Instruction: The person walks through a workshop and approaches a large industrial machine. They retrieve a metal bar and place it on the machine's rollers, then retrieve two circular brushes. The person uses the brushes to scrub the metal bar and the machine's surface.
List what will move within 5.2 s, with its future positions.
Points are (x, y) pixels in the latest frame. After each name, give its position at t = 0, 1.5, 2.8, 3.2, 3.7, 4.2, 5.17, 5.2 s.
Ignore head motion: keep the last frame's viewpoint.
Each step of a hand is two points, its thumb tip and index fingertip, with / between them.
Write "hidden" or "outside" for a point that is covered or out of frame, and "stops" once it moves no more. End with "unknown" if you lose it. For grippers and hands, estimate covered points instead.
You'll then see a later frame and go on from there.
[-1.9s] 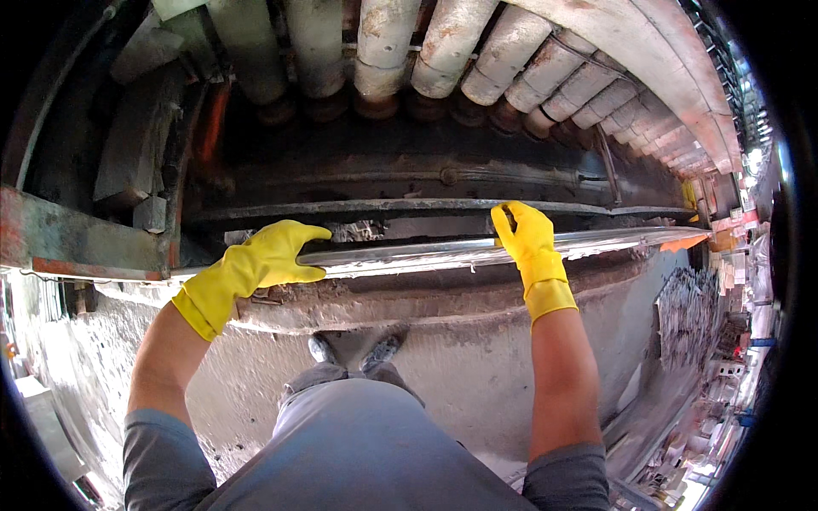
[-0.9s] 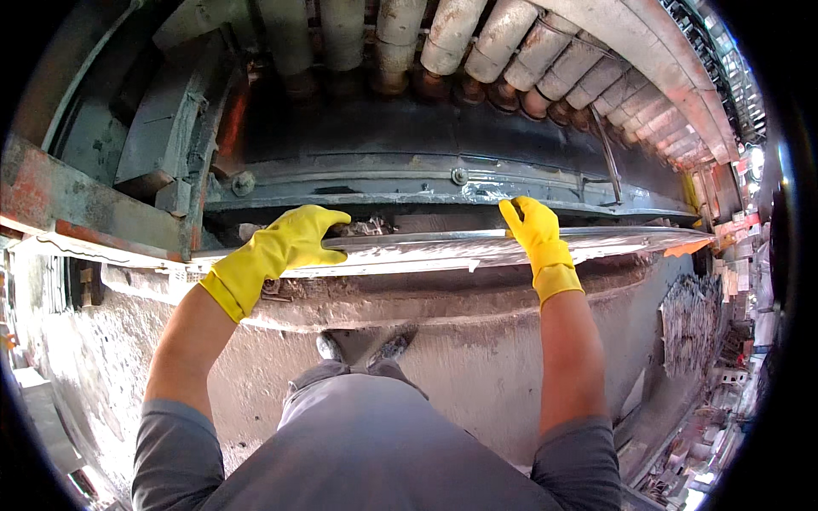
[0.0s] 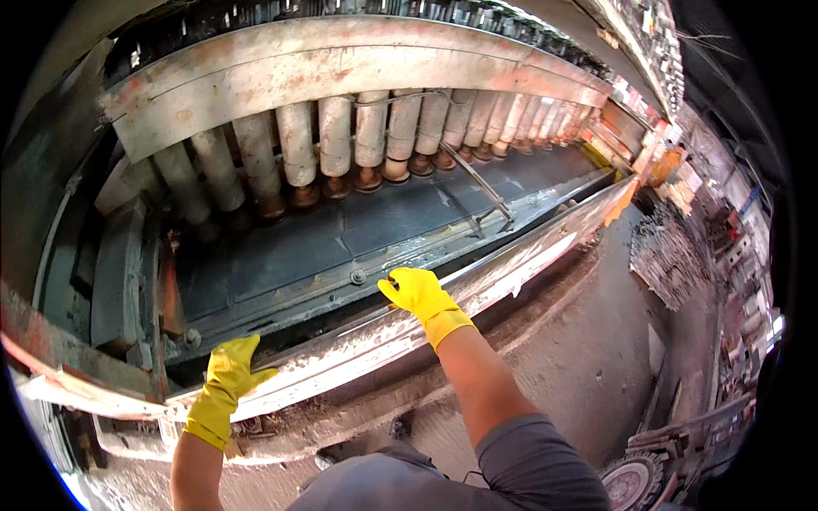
left hand: (275, 373)/(257, 338) outside (267, 333)/(236, 335) (276, 340)/(241, 343) (278, 346)/(244, 349) (283, 346)/(247, 349) (252, 326)/(235, 339) (253, 326)/(236, 338)
right hand: (382, 282)/(393, 277) (373, 268)/(384, 267) (368, 247)/(372, 239) (380, 252)/(382, 242) (402, 317)/(402, 295) (461, 394)/(464, 391) (409, 261)/(420, 263) (409, 262)/(421, 264)

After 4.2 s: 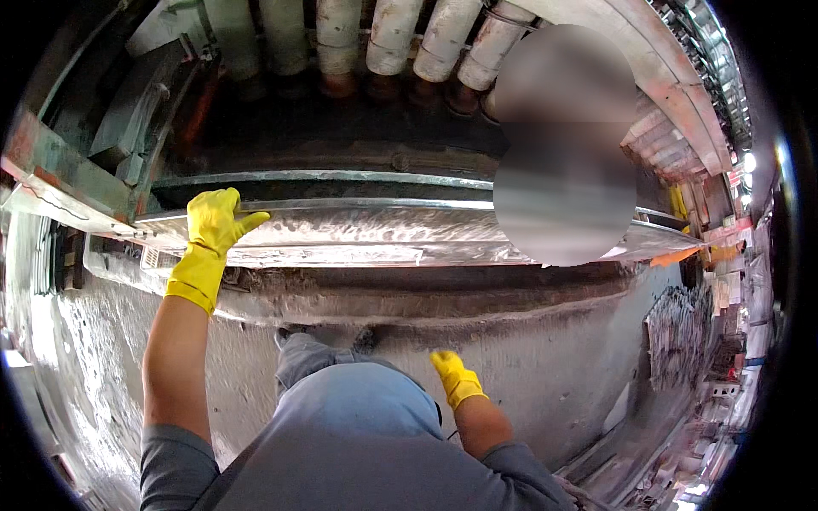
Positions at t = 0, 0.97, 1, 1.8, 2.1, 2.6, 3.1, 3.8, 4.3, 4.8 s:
left hand: (270, 219)/(232, 209) (250, 186)/(230, 193) (251, 185)/(231, 192) (240, 182)/(224, 176) (246, 181)/(228, 176) (244, 186)/(226, 178) (245, 188)/(226, 179) (259, 174)/(234, 155) (259, 170)/(238, 163) (255, 172)/(235, 163)
right hand: (430, 343)/(436, 340) (449, 186)/(462, 194) (449, 187)/(462, 195) (436, 182)/(452, 185) (438, 182)/(456, 186) (441, 180)/(461, 181) (442, 184)/(464, 176) (436, 179)/(454, 177) (433, 170)/(450, 170) (442, 171)/(459, 166)

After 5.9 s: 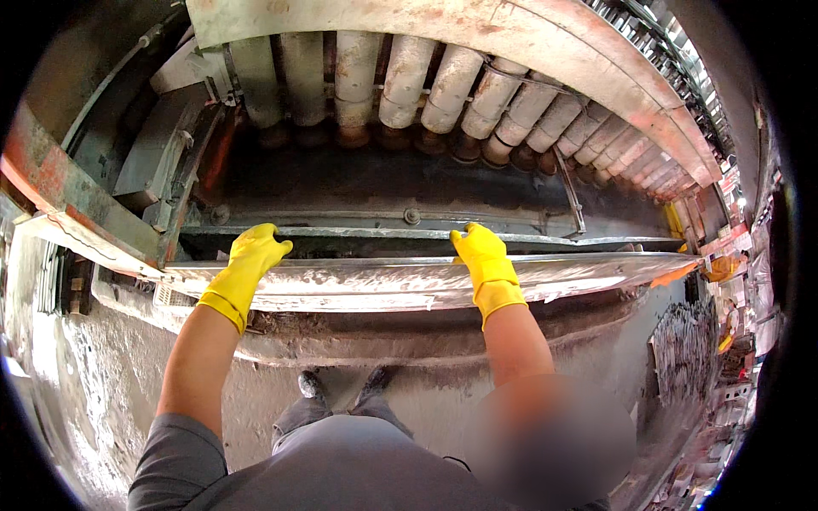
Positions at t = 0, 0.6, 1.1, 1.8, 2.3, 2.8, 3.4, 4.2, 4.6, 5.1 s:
left hand: (290, 245)/(273, 232) (280, 238)/(264, 232) (302, 237)/(285, 226) (306, 237)/(292, 223) (291, 245)/(284, 231) (279, 229)/(263, 232) (480, 246)/(474, 233) (592, 257)/(584, 250) (582, 241)/(564, 242) (579, 240)/(565, 228)
right hand: (452, 232)/(469, 228) (444, 228)/(458, 229) (464, 227)/(477, 223) (358, 335)/(372, 313) (424, 488)/(427, 483) (445, 457)/(446, 455) (455, 470)/(453, 468) (586, 369)/(585, 365) (652, 270)/(658, 259) (639, 245)/(639, 250)

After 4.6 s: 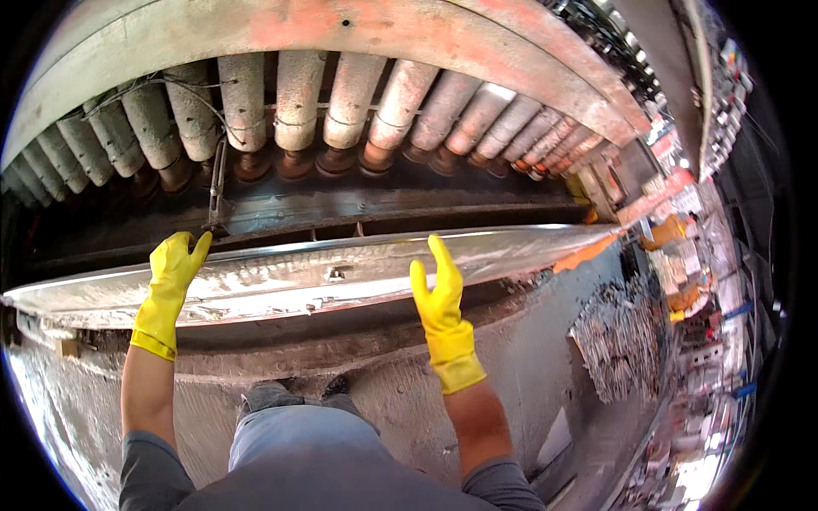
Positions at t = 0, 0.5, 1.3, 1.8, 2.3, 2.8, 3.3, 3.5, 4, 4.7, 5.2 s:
left hand: (208, 237)/(191, 243) (204, 237)/(186, 225) (231, 301)/(217, 271) outside (168, 457)/(166, 458) (42, 328)/(34, 316) (34, 266)/(32, 262) (35, 268)/(33, 263) (33, 262)/(31, 258) (33, 250)/(32, 251) (34, 250)/(33, 250)
right hand: (415, 265)/(431, 243) (390, 222)/(393, 231) (244, 241)/(257, 230) (263, 232)/(278, 226) (237, 228)/(255, 236) (125, 253)/(144, 260) (114, 239)/(131, 240) (123, 241)/(142, 240) (130, 241)/(146, 241) (147, 222)/(157, 230) (140, 223)/(155, 225)

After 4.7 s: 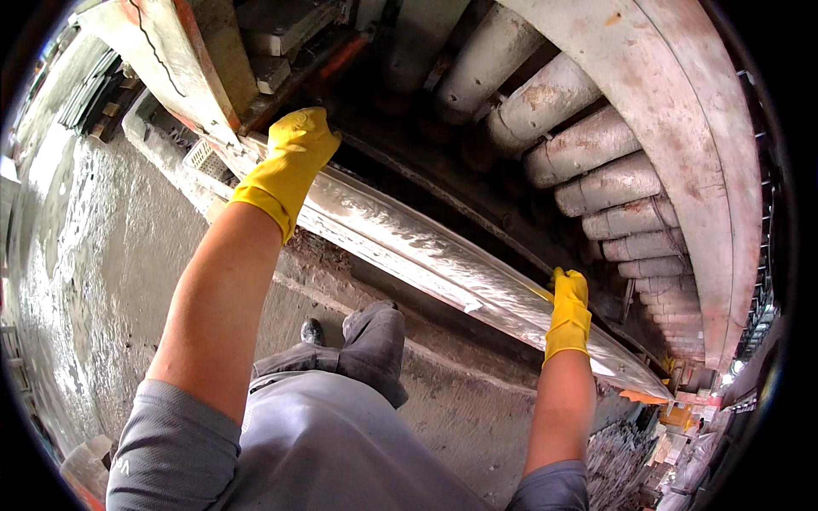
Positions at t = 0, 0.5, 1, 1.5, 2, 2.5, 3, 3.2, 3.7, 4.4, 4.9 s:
left hand: (338, 133)/(318, 122) (337, 132)/(321, 122) (329, 147)/(312, 131) (326, 159)/(307, 140) (319, 173)/(300, 154) (314, 177)/(297, 161) (316, 182)/(299, 160) (315, 182)/(298, 156) (319, 176)/(302, 161) (320, 165)/(302, 153) (322, 160)/(303, 141)
right hand: (556, 266)/(555, 277) (554, 265)/(557, 273) (550, 274)/(552, 283) (544, 286)/(548, 289) (539, 297)/(542, 301) (535, 301)/(539, 305) (532, 305)/(539, 309) (533, 304)/(540, 308) (538, 302)/(547, 304) (540, 294)/(546, 296) (547, 286)/(554, 287)

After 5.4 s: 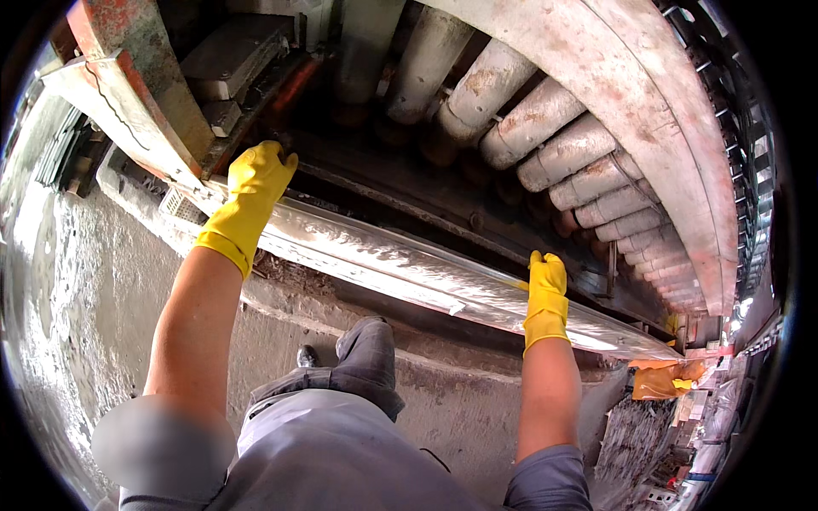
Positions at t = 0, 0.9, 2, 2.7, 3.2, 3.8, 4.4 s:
left hand: (293, 157)/(275, 156) (335, 207)/(329, 175) (233, 425)/(225, 422) (186, 397)/(184, 400) (190, 299)/(184, 296) (210, 266)/(196, 249) (145, 343)/(138, 345)
right hand: (532, 249)/(540, 256) (490, 225)/(500, 218) (400, 217)/(425, 204) (422, 236)/(451, 226) (354, 188)/(381, 175) (313, 197)/(347, 183) (333, 178)/(357, 167)

